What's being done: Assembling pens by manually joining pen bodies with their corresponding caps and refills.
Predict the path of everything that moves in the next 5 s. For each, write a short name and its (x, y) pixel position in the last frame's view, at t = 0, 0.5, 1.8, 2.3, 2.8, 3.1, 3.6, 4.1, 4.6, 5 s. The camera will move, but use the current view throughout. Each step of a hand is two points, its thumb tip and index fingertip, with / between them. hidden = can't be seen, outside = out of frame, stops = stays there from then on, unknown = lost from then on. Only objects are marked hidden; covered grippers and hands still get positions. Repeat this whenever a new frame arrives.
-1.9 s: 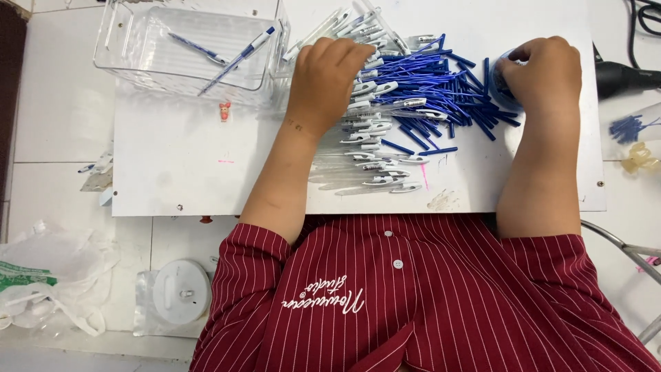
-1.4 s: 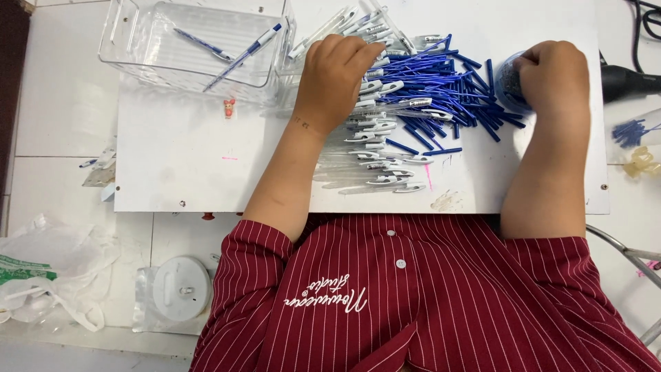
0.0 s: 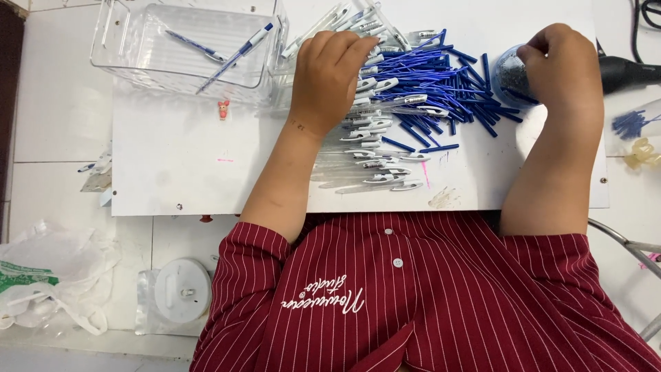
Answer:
clear pen barrel with white clip: (378, 40) (376, 39) (376, 40) (399, 75) (407, 77) (401, 70) (385, 51) stops
thin blue ink refill: hidden hidden hidden hidden hidden hidden (420, 73) (450, 46) (440, 44) (443, 45)
left hand: (346, 58)/(373, 41) (343, 57)/(373, 39) (349, 56)/(374, 43) (385, 77)/(404, 66) (394, 79)/(411, 71) (388, 75)/(403, 61) (376, 57)/(384, 44) (372, 56)/(379, 41) (376, 58)/(383, 44) (375, 60)/(385, 46)
right hand: (525, 47)/(530, 55) (529, 63)/(521, 59) (539, 34)/(534, 32) (414, 84)/(413, 84) (417, 80)/(416, 79) (431, 72)/(436, 63) (435, 74)/(434, 71) (492, 33)/(483, 35) (504, 26)/(494, 32) (503, 29)/(494, 35)

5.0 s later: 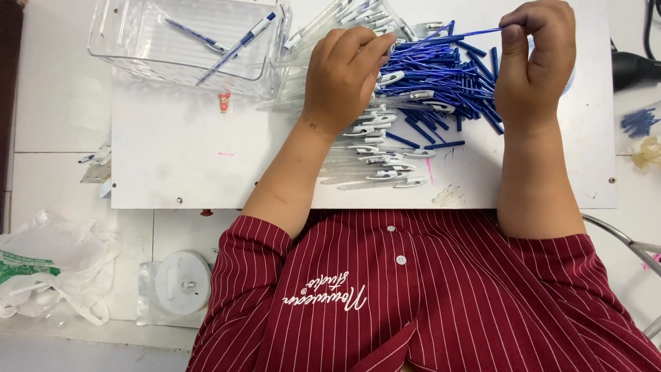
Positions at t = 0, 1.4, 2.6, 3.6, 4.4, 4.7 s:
clear pen barrel with white clip: (389, 44) (384, 42) (408, 66) (408, 62) (409, 68) (412, 75)
short blue pen plunger: hidden (474, 24) (435, 61) (444, 61) (439, 64) (440, 71)
left hand: (381, 51)/(392, 36) (377, 45)/(385, 31) (406, 75)/(416, 55) (403, 73)/(404, 48) (398, 76)/(401, 66) (402, 85)/(403, 77)
right hand: (517, 20)/(506, 26) (502, 19)/(502, 16) (457, 58)/(449, 56) (467, 50)/(450, 61) (452, 54)/(441, 64) (452, 53)/(449, 97)

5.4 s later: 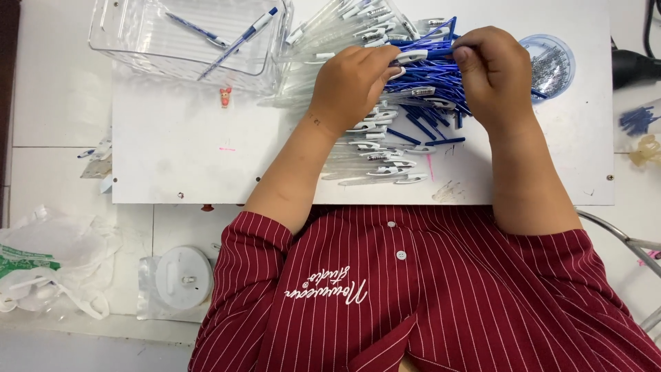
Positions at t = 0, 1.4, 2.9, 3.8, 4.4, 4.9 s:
clear pen barrel with white clip: (405, 58) (416, 73) hidden (226, 25) stops
short blue pen plunger: (440, 51) hidden hidden (257, 2) (257, 2) hidden
clear pen barrel with white clip: hidden hidden hidden (330, 55) (371, 42) (383, 46)
left hand: (395, 70)/(397, 54) (407, 83)/(408, 73) (250, 37)/(249, 5) (304, 77)/(319, 66) (338, 56)/(366, 43) (355, 55)/(380, 47)
right hand: (461, 48)/(455, 49) (443, 65)/(439, 92) (522, 16)/(519, 29) (533, 53)/(528, 54) (525, 71)/(529, 57) (540, 44)/(536, 42)

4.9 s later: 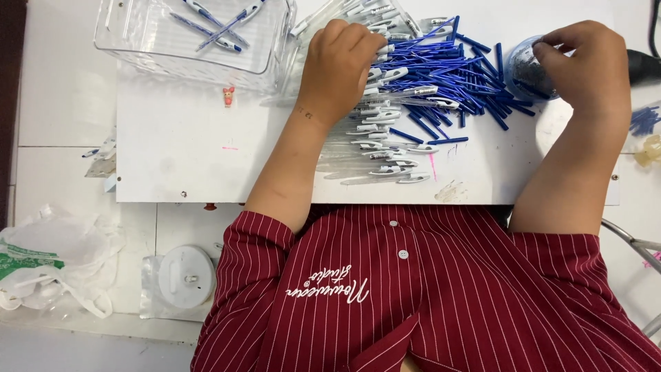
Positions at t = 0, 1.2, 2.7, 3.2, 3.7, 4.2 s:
clear pen barrel with white clip: (384, 48) (417, 73) (396, 45) (401, 39) (409, 54) (398, 38)
left hand: (357, 56)/(382, 49) (398, 75)/(418, 66) (382, 50)/(397, 37) (371, 49)/(402, 31) (387, 56)/(413, 50) (367, 50)/(397, 31)
right hand: (541, 46)/(537, 44) (428, 75)/(427, 72) (472, 44)/(459, 39) (491, 38)/(476, 34) (478, 45)/(457, 44) (502, 34)/(496, 24)

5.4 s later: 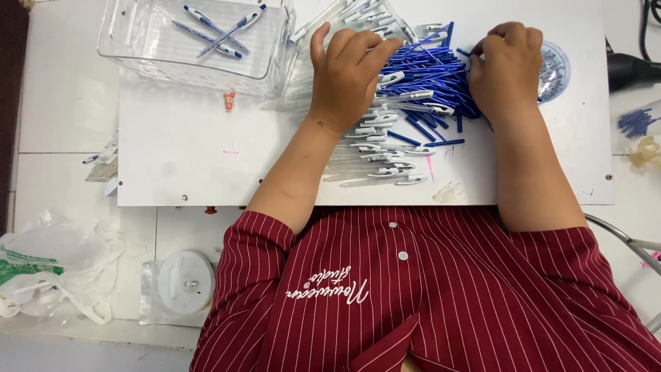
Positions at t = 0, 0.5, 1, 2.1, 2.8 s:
clear pen barrel with white clip: (397, 45) (412, 51) (417, 66) (422, 83) hidden
short blue pen plunger: (467, 54) (441, 62) (429, 69) hidden hidden
left hand: (370, 55)/(398, 44) (384, 65)/(415, 46) (397, 73)/(420, 62) (418, 87)/(428, 74) (248, 22)/outside
right hand: (477, 56)/(480, 52) (455, 64)/(452, 60) (440, 71)/(434, 67) (437, 76)/(433, 93) (509, 30)/(499, 26)

